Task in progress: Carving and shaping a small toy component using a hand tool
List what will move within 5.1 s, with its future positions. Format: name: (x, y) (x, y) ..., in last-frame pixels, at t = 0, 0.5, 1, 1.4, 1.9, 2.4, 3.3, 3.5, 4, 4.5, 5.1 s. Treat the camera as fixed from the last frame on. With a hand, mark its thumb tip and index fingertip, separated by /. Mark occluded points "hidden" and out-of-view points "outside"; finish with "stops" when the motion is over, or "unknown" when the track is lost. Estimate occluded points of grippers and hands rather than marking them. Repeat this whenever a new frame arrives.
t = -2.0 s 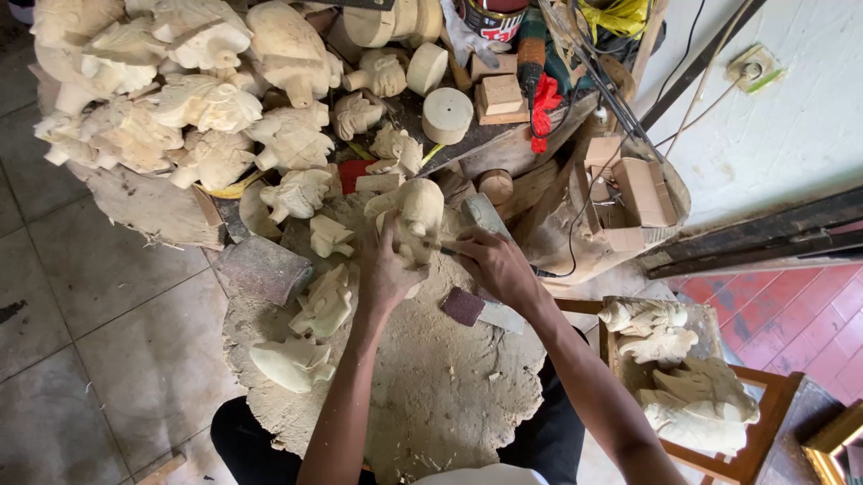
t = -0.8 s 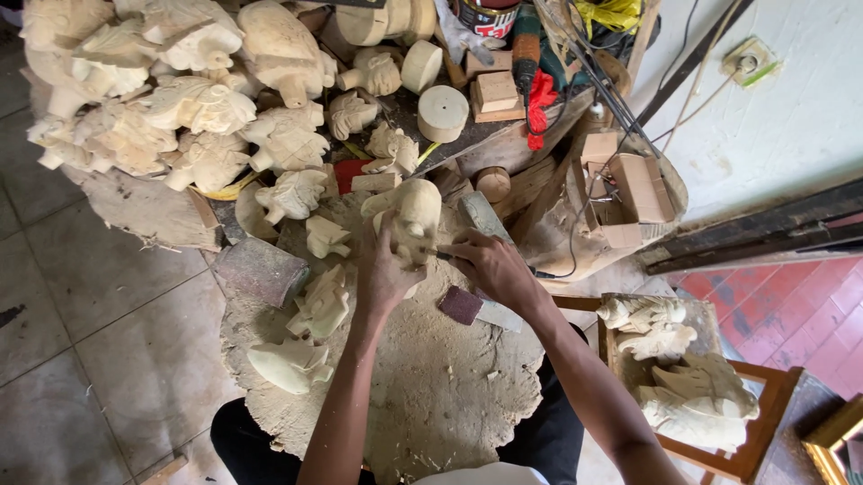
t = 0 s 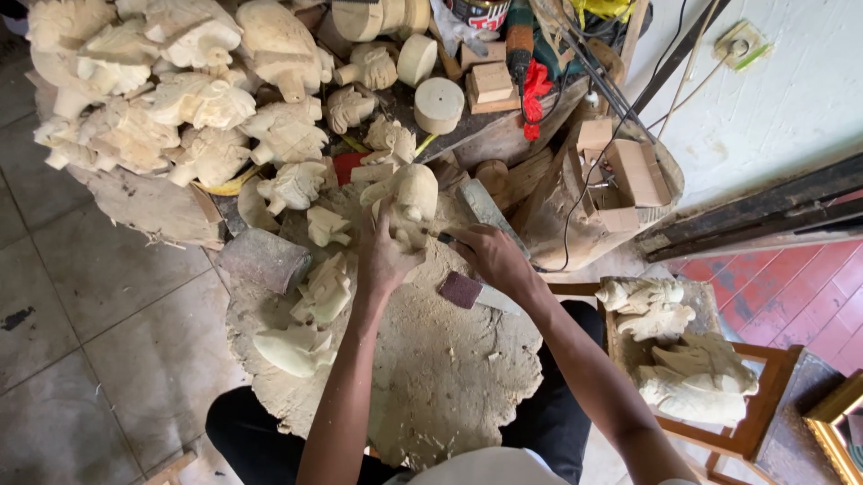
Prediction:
pale wooden puppet head with rounded top: (410, 209) (417, 207) (428, 217) (420, 203) (417, 207) (418, 207) (413, 204) stops
left hand: (422, 253)/(391, 197) (425, 248)/(397, 191) (439, 260)/(414, 200) (429, 251)/(402, 190) (429, 253)/(400, 193) (427, 253)/(401, 194) (422, 251)/(393, 192) (422, 249)/(394, 193) (421, 247)/(391, 190) (415, 257)/(390, 192) (420, 256)/(391, 189)
right hand: (449, 246)/(449, 240) (448, 248)/(445, 246) (454, 260)/(453, 257) (450, 241)/(446, 227) (452, 245)/(453, 249) (454, 248)/(449, 243) (460, 238)/(451, 234) (451, 246)/(445, 242) stops

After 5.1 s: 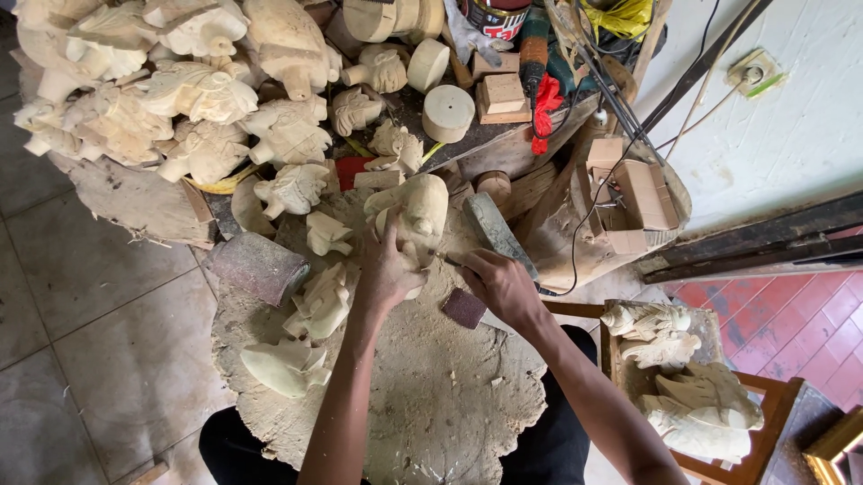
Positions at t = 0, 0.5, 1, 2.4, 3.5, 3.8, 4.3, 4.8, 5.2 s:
small black-handled carving knife: (456, 264) (455, 261) (454, 265) (443, 246) (447, 254) (451, 219) (442, 225) stops
left hand: (426, 275)/(399, 203) (431, 277)/(402, 207) (434, 276)/(403, 205) (439, 276)/(404, 208) (435, 271)/(392, 202) (424, 277)/(391, 203) (419, 277)/(382, 207) stops
right hand: (459, 271)/(456, 269) (461, 271)/(458, 269) (459, 273)/(457, 270) (447, 255)/(446, 250) (447, 263)/(448, 258) (453, 226)/(453, 215) (447, 233)/(445, 221) stops

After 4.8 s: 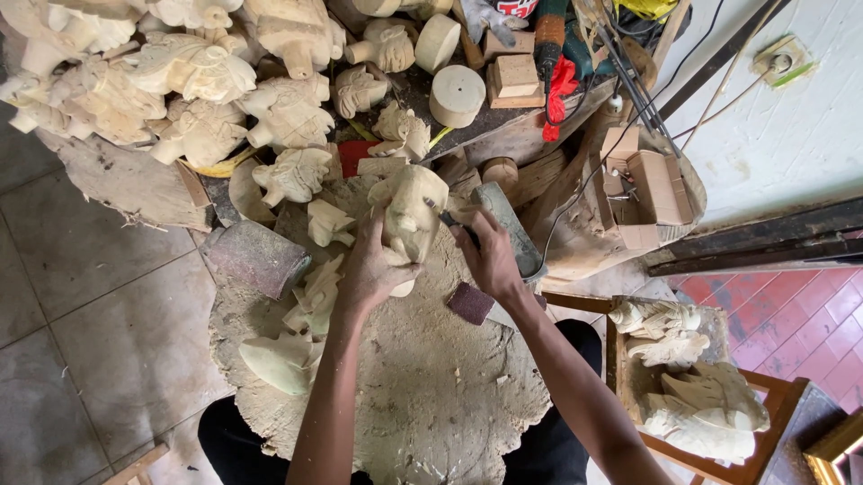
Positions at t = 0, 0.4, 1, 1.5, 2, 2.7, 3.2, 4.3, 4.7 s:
left hand: (422, 274)/(389, 198) (420, 276)/(387, 201) (423, 275)/(390, 202) (421, 275)/(388, 202) (425, 275)/(393, 200) (444, 250)/(411, 178) (442, 246)/(407, 178) (434, 242)/(397, 173) (434, 242)/(397, 175)

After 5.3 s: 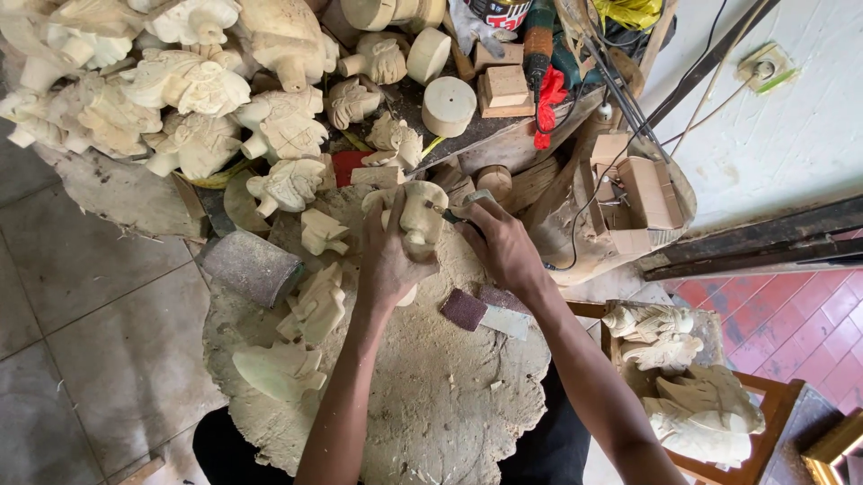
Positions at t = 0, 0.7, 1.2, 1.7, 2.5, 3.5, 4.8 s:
small black-handled carving knife: (452, 217) (445, 224) (442, 230) (444, 223) (449, 212) (447, 199) (439, 230)
left hand: (434, 261)/(402, 192) (432, 260)/(397, 190) (430, 257)/(395, 190) (430, 259)/(396, 187) (433, 259)/(398, 189) (434, 259)/(395, 188) (426, 249)/(382, 183)
right hand: (457, 225)/(453, 215) (450, 232)/(451, 224) (450, 235)/(448, 230) (449, 231)/(449, 223) (452, 220)/(452, 212) (453, 207)/(450, 196) (446, 238)/(443, 228)

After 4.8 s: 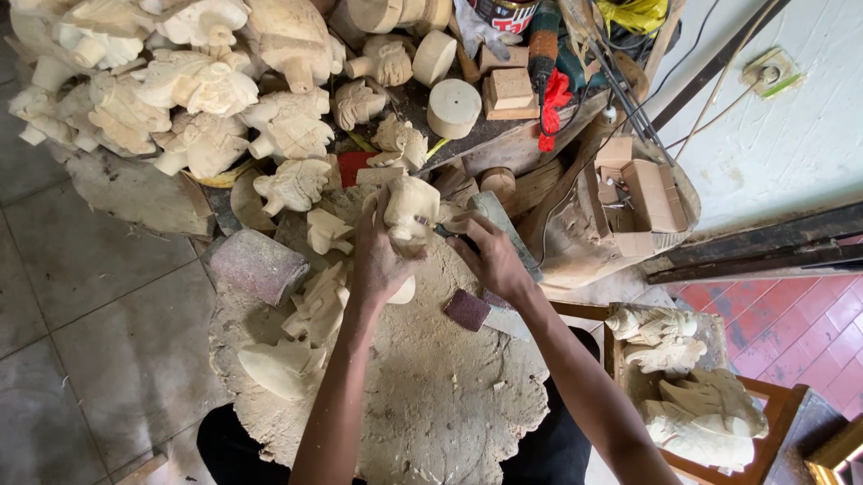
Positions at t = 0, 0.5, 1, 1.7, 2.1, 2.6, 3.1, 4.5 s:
left hand: (431, 250)/(388, 183) (431, 251)/(384, 180) (429, 253)/(383, 185) (427, 251)/(381, 186) (429, 248)/(382, 185) (425, 256)/(381, 185) (425, 254)/(381, 183) (420, 260)/(367, 197)

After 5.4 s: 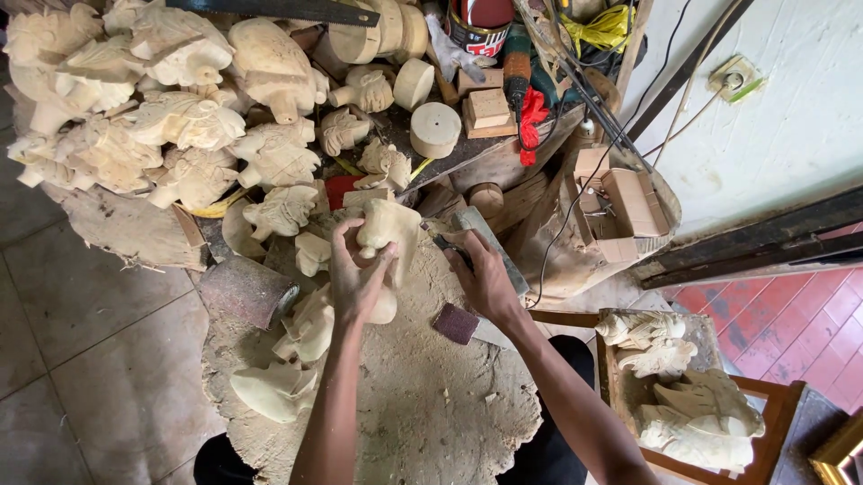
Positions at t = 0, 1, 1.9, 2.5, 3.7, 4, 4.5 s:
pale wooden puppet head with rounded top: (386, 242) (410, 256) stops
small black-handled carving knife: (442, 242) (446, 259) (437, 256) (433, 258) (441, 251) stops
left hand: (394, 247)/(362, 222) (402, 269)/(393, 228) (432, 273)/(378, 221) (430, 273)/(375, 218) (439, 278)/(387, 232) stops
right hand: (448, 250)/(446, 238) (444, 267)/(443, 253) (439, 270)/(433, 253) (434, 269)/(429, 253) (440, 260)/(431, 242) (443, 257)/(436, 239) (438, 261)/(434, 246)

